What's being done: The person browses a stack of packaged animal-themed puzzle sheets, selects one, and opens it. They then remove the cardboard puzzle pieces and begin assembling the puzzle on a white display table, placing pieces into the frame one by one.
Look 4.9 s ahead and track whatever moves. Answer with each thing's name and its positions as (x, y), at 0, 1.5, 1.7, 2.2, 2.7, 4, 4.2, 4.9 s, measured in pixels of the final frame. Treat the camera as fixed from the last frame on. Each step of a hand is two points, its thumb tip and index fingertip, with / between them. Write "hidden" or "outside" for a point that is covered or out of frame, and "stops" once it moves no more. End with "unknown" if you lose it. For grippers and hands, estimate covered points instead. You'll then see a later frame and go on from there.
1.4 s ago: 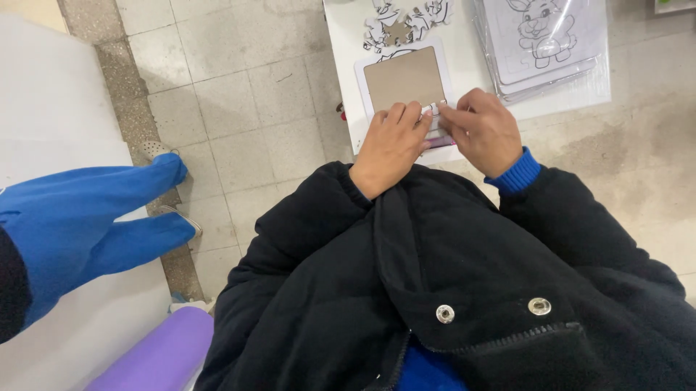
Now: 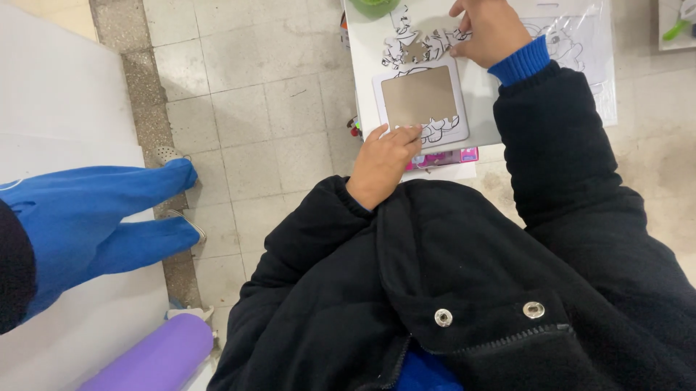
white puzzle piece with black lines: (459, 36) (443, 108) (440, 112) (441, 117) (434, 45) stops
white puzzle piece with black lines: hidden (452, 39) (452, 39) (452, 39) hidden (453, 40) (456, 44) (443, 115)
left hand: (407, 153)/(418, 144) (420, 154)/(433, 130) (420, 158)/(433, 130) (417, 156)/(432, 130) (415, 156)/(430, 132) (417, 163)/(432, 134) stops
right hand: (452, 52)/(457, 14) (452, 107)/(441, 85) (454, 101)/(444, 82) (447, 119)/(452, 106) (448, 48)/(447, 21) (443, 54)/(454, 32) (453, 46)/(461, 40) (447, 106)/(439, 91)

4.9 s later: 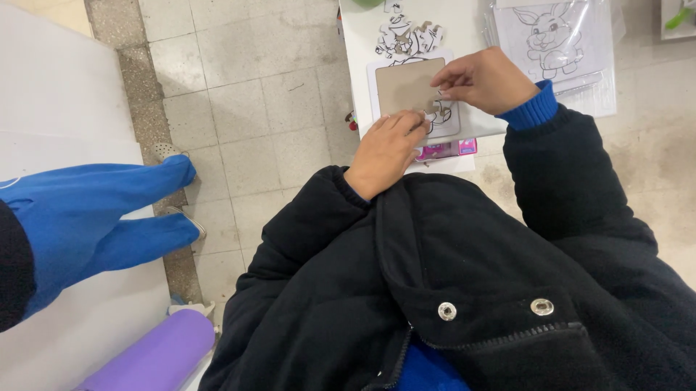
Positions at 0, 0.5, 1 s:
right hand: (443, 96)/(435, 81) (441, 102)/(438, 91) (441, 101)/(440, 96)

